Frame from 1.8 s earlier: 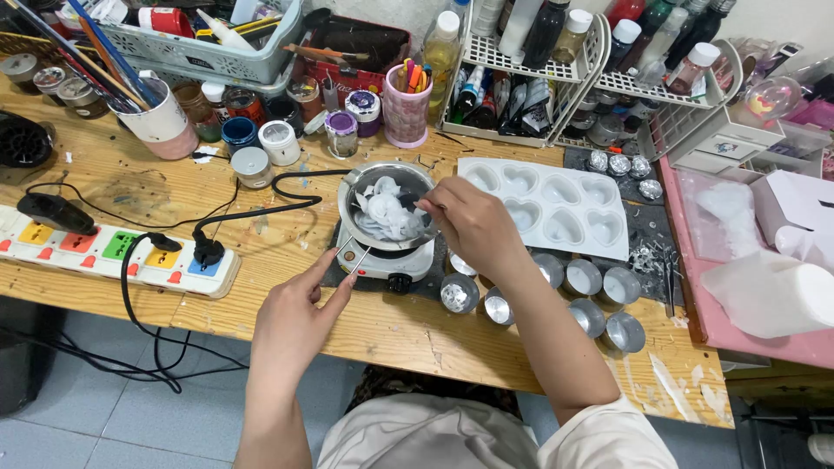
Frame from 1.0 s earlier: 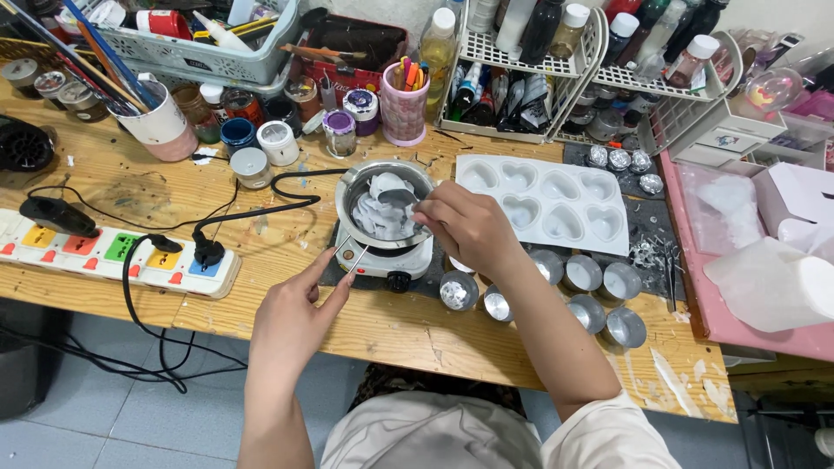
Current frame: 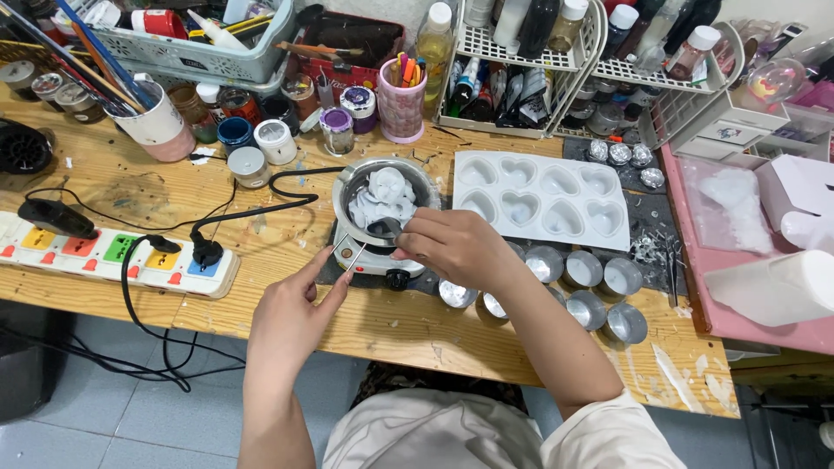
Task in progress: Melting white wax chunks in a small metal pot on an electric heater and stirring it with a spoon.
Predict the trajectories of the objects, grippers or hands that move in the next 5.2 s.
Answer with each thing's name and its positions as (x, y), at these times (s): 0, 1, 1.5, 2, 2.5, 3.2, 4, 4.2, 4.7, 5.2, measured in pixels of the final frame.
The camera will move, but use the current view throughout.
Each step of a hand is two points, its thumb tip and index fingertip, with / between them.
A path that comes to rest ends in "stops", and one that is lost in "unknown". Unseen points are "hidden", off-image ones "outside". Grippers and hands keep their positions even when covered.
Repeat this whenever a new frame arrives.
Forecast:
metal spoon: (396, 232) (411, 203) (410, 204) (402, 207) (412, 205) (407, 193) (402, 207) (399, 203) (417, 193) (421, 190)
right hand: (396, 255)/(406, 245) (408, 226)/(419, 219) (408, 207)/(423, 208) (402, 221)/(410, 217) (408, 210)/(415, 202) (409, 196)/(415, 195) (406, 220)/(413, 214) (401, 219)/(406, 210) (426, 199)/(417, 193) (443, 189)/(435, 189)

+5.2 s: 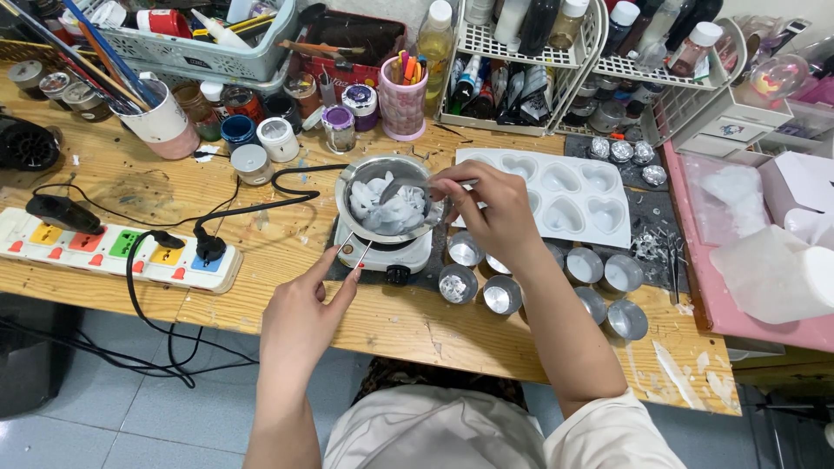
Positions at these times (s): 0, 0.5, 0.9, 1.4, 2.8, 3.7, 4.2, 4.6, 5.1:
metal spoon: (420, 184) (406, 208) (423, 205) (425, 194) (430, 166) (424, 196) (432, 162) (424, 202) (429, 193)
right hand: (441, 183)/(434, 183) (415, 199)/(417, 199) (427, 183)/(434, 192) (462, 156)/(453, 175) (457, 154)/(450, 162) (447, 163)/(438, 184) (448, 166)/(447, 166) (419, 203)/(427, 198) (435, 173)/(439, 186)

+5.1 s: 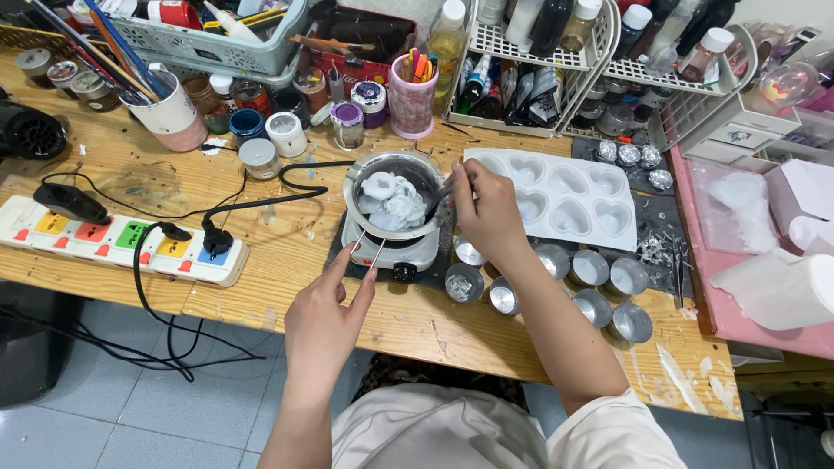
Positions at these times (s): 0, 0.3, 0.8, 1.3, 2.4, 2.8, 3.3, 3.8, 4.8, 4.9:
metal spoon: (443, 191) (448, 187) (430, 197) (414, 221) (436, 181) (436, 180) (437, 184) (459, 164) (436, 194) (433, 192)
right hand: (450, 172)/(453, 185) (467, 161)/(462, 183) (437, 201)/(442, 203) (421, 222)/(432, 221) (455, 174)/(450, 181) (454, 173)/(449, 180) (477, 155)/(461, 173) (498, 153)/(485, 160) (433, 196)/(446, 196) (432, 195)/(444, 193)

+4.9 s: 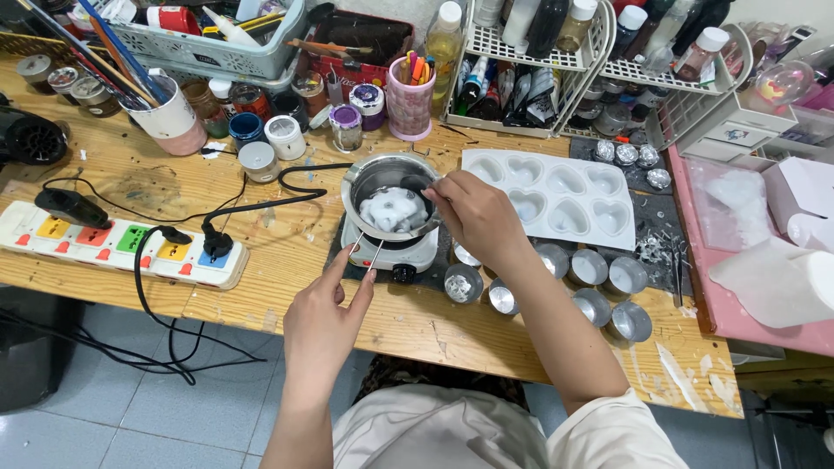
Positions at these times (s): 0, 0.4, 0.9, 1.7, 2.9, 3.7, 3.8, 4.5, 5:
metal spoon: (429, 191) (425, 190) (418, 208) (450, 184) (453, 191) (466, 212) (465, 214) (473, 209) (507, 205)
left hand: (373, 279)/(348, 249) (373, 279)/(349, 248) (375, 280)/(350, 250) (371, 280)/(348, 252) (360, 296)/(343, 264) (358, 300)/(351, 271) (360, 301)/(351, 271) (364, 302)/(357, 274) (364, 302)/(346, 264)
right hand: (428, 195)/(439, 192) (425, 195)/(429, 190) (435, 191)/(424, 203) (471, 171)/(466, 177) (476, 192)/(464, 184) (496, 223)/(483, 219) (495, 226)/(481, 223) (531, 224)/(511, 218) (570, 222)/(542, 214)

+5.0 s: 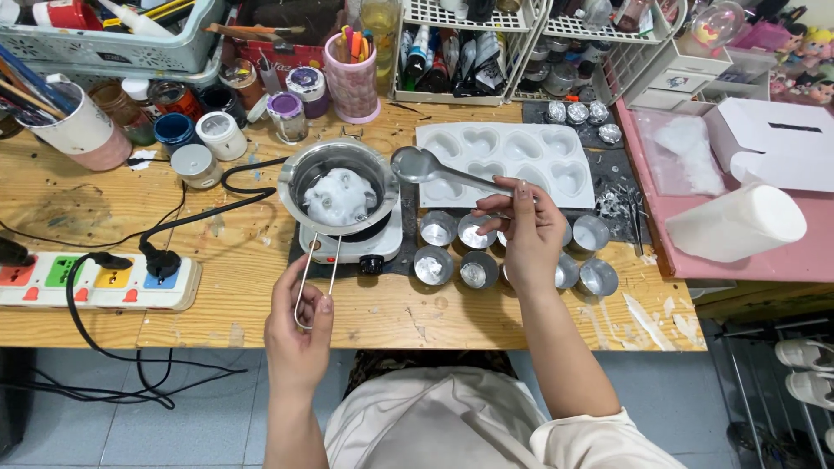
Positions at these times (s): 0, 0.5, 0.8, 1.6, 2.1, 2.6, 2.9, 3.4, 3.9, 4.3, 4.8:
metal spoon: (461, 176) (656, 226) (672, 263) (624, 274) stops
dark metal tweezers: (636, 221) (636, 221) (636, 221) (636, 221) (640, 220) (670, 198) (614, 221) (525, 191) (397, 166) (376, 151) (418, 137)
left hand: (328, 297)/(302, 261) (319, 302)/(316, 278) (313, 297)/(310, 274) (313, 296)/(309, 271) (310, 293)/(308, 271) (307, 290)/(303, 270) (312, 303)/(309, 277) (333, 298)/(329, 271) (339, 301)/(333, 275) stops
right hand: (524, 185)/(496, 180) (718, 280)/(691, 258) (703, 300)/(692, 283) (651, 242)/(660, 236) (639, 238)/(660, 235) (669, 225)/(678, 226) (633, 229)/(633, 219) (552, 183)/(544, 184) (389, 158)/(405, 150) (363, 146)/(376, 128) (418, 120)/(431, 111)

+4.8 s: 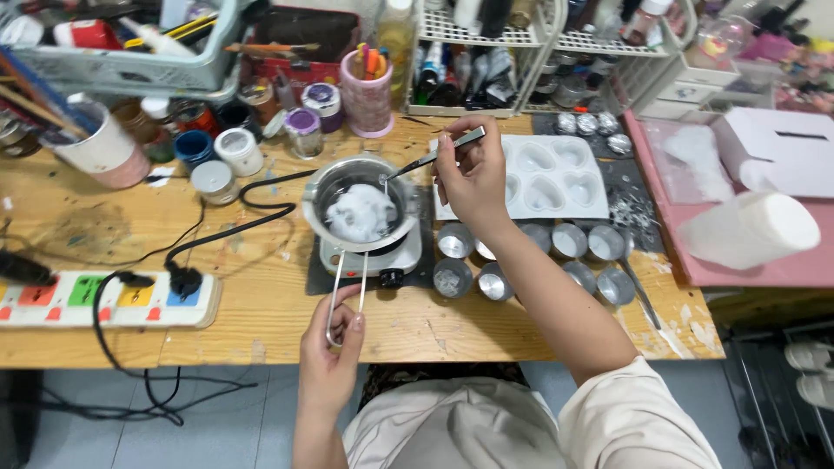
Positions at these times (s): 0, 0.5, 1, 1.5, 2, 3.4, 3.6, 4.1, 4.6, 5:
dark metal tweezers: (435, 154) (685, 172) (686, 189) (683, 174) (431, 214) (392, 191) (414, 180) (716, 170) (708, 209) (712, 222)
right hand: (440, 140)/(453, 130) (694, 161)/(713, 163) (675, 183)/(687, 193) (709, 163)/(702, 172) (428, 220)/(435, 204) (387, 192)/(398, 177) (408, 183)/(420, 168) (713, 163)/(738, 167) (699, 202)/(719, 203) (707, 217)/(725, 220)

